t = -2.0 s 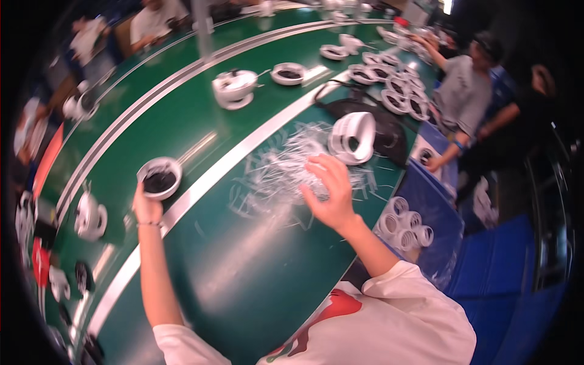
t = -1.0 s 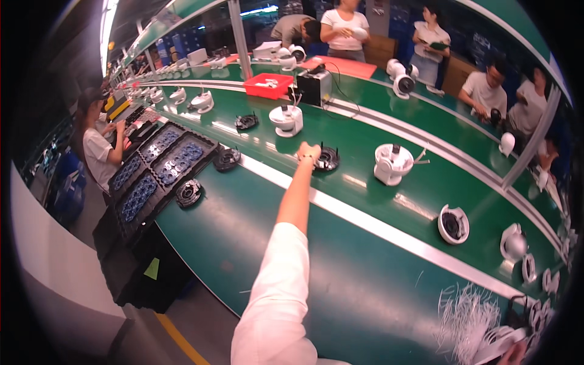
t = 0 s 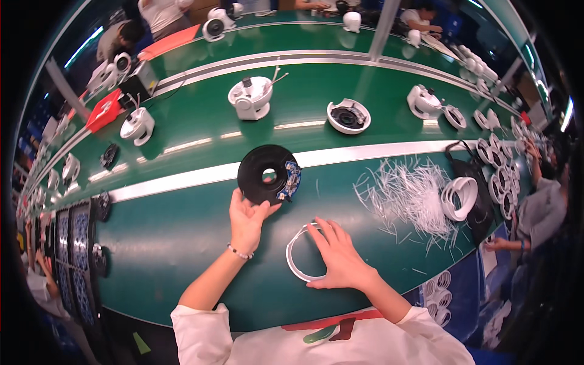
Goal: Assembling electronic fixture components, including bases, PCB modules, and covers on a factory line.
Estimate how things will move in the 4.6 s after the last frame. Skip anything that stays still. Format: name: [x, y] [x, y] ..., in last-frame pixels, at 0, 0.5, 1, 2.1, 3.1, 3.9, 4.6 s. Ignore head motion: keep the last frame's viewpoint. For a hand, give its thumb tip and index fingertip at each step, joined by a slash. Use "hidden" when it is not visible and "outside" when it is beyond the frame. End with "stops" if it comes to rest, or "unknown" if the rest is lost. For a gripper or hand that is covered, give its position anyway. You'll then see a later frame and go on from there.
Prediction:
black disc with circuit board: [268, 175] [294, 220] [272, 229] [270, 190] [276, 118] stops
white plastic ring cover: [311, 253] [300, 218] [274, 229] [278, 189] [276, 120] stops
black disc with circuit board: [100, 260] [100, 260] [100, 260] [100, 260] [96, 255] [140, 250] [222, 250]
left hand: [269, 203]/[255, 181] [287, 247]/[298, 216] [243, 206]/[280, 205] [226, 199]/[256, 196] [153, 296]/[138, 295] [129, 273]/[128, 260] [205, 223]/[228, 229]
right hand: [312, 281]/[315, 224] [288, 252]/[328, 189] [269, 261]/[284, 196] [284, 216]/[262, 212] [98, 274]/[92, 272] [163, 256]/[154, 257] [434, 208]/[459, 192]

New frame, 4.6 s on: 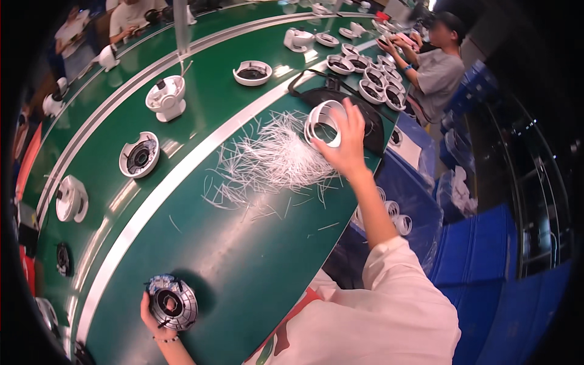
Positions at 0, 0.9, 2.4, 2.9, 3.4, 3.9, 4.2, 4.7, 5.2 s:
black disc with circuit board: [171, 303] [153, 300] [154, 321] [153, 325] [146, 319] [125, 315] [125, 306] [116, 275] [72, 246]
white plastic ring cover: [328, 123] [221, 281] [155, 322] [154, 329] [146, 322] [124, 317] [124, 306] [116, 273] [73, 246]
left hand: [144, 290]/[162, 281] [131, 303]/[146, 280] [134, 314]/[141, 292] [127, 325]/[144, 301] [122, 312]/[136, 288] [112, 319]/[116, 282] [107, 305]/[116, 274] [93, 264]/[105, 247] [59, 257]/[65, 253]
right hand: [318, 138]/[332, 110] [218, 257]/[224, 254] [185, 345]/[127, 307] [189, 344]/[127, 311] [177, 333]/[120, 301] [160, 333]/[103, 283] [160, 325]/[113, 288] [163, 282]/[138, 283] [323, 124]/[316, 113]

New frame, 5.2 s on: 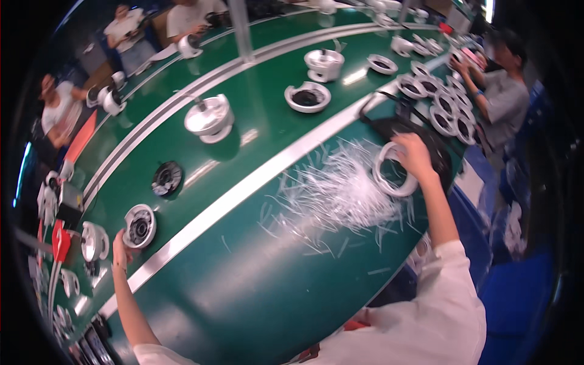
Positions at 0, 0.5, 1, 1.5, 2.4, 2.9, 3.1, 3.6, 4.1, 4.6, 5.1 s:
black disc with circuit board: [140, 226] [188, 179] stops
white plastic ring cover: [140, 227] [189, 181] stops
black disc with circuit board: [167, 178] [183, 171] [197, 269] [218, 293] [205, 321] [198, 326] [198, 320] [105, 270] [97, 279] stops
white plastic ring cover: [396, 169] [357, 188] [265, 302] [222, 301] [203, 325] [198, 328] [199, 322] [105, 271] [97, 280] stops
black disc with circuit board: [91, 267] [91, 267] [91, 267] [91, 267] [91, 267] [91, 267] [91, 267] [91, 267] [91, 267] [96, 239] [113, 317]
white plastic ring cover: hidden hidden [386, 188] [386, 188] [386, 188] [386, 188] [386, 188] [386, 188] [389, 178] [397, 182] [253, 291]
left hand: [119, 231]/[126, 228] [174, 167]/[163, 159] [192, 281]/[182, 273] [228, 305]/[212, 289] [189, 304]/[211, 287] [196, 317]/[207, 291] [199, 308]/[204, 281] [105, 274]/[108, 262] [87, 268]/[80, 261] [118, 225]/[106, 224] [147, 305]/[143, 286]
right hand: [401, 152]/[395, 141] [383, 175]/[377, 154] [284, 302]/[270, 266] [236, 326]/[236, 258] [238, 337]/[194, 294] [240, 337]/[193, 296] [236, 334]/[203, 287] [361, 221]/[364, 196] [377, 180]/[395, 158] [413, 211]/[410, 202] [259, 328]/[254, 326]

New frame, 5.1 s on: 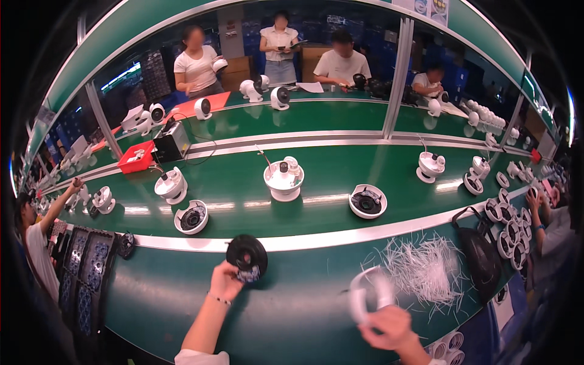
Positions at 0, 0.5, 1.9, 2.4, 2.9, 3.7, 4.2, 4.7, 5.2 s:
black disc with circuit board: [246, 257] [233, 287] [246, 307] [239, 305] [200, 252] [174, 209] stops
white plastic ring cover: [372, 297] [309, 326] [257, 308] [248, 307] [197, 253] [174, 210] stops
black disc with circuit board: [126, 245] [126, 245] [126, 245] [126, 245] [126, 245] [126, 245] [138, 245] [257, 310] [264, 319]
left hand: [234, 269]/[241, 253] [222, 275]/[232, 267] [238, 286]/[262, 285] [224, 290]/[254, 285] [176, 251]/[187, 244] [128, 235]/[115, 228] [147, 262]/[139, 249] [250, 327]/[254, 312] [293, 363]/[315, 345]
right hand: [363, 325]/[366, 320] [301, 348]/[309, 297] [258, 338]/[262, 275] [254, 335]/[250, 278] [287, 332]/[308, 290] [299, 348]/[308, 316] [298, 344]/[311, 319] [483, 347]/[493, 341] outside

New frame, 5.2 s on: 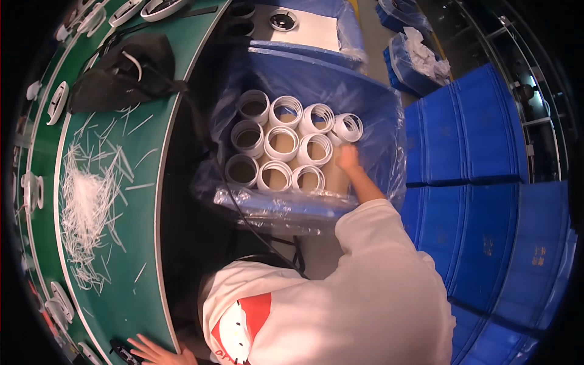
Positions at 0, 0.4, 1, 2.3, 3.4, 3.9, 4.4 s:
stack of white ring covers: [348, 128] [348, 130] [345, 137] [72, 111] [71, 128] stops
stack of white ring covers: [308, 180] [308, 180] [308, 180] hidden [315, 155] [297, 139] [223, 77]
left hand: [170, 342]/[136, 335] [176, 345]/[140, 322] [174, 342]/[141, 322] [178, 334]/[157, 322] [180, 334]/[148, 313] [180, 324]/[154, 315] [184, 326]/[160, 315]
right hand: [340, 157]/[341, 151] [341, 147]/[345, 135] [338, 149]/[341, 135] [82, 95]/[92, 90] [300, 176]/[293, 163] [297, 161]/[299, 145] [293, 74]/[297, 47]

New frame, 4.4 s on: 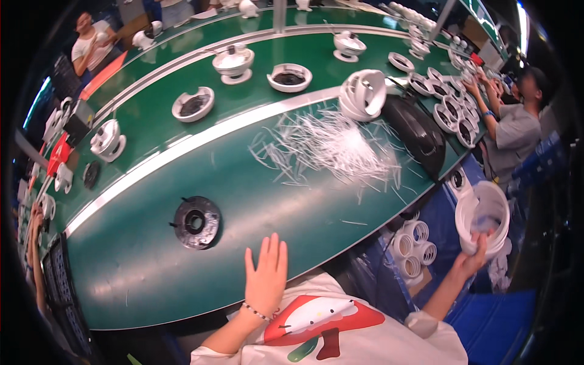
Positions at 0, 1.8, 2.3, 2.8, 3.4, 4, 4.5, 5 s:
stack of white ring covers: [482, 219] [391, 137] stops
stack of white ring covers: hidden hidden hidden [407, 284] [402, 289] hidden hidden [398, 248]
left hand: [279, 271]/[282, 245] [279, 273]/[275, 248] [267, 274]/[272, 244] [237, 273]/[252, 236] [241, 274]/[260, 234] [259, 269]/[270, 238] [258, 265]/[266, 236] [256, 272]/[265, 240]
right hand: [480, 236]/[486, 227] [377, 189]/[390, 179] [372, 249]/[380, 238] [385, 264]/[395, 251] [392, 289]/[404, 285] [377, 253]/[387, 247] [379, 250]/[390, 245] [389, 254]/[401, 250]

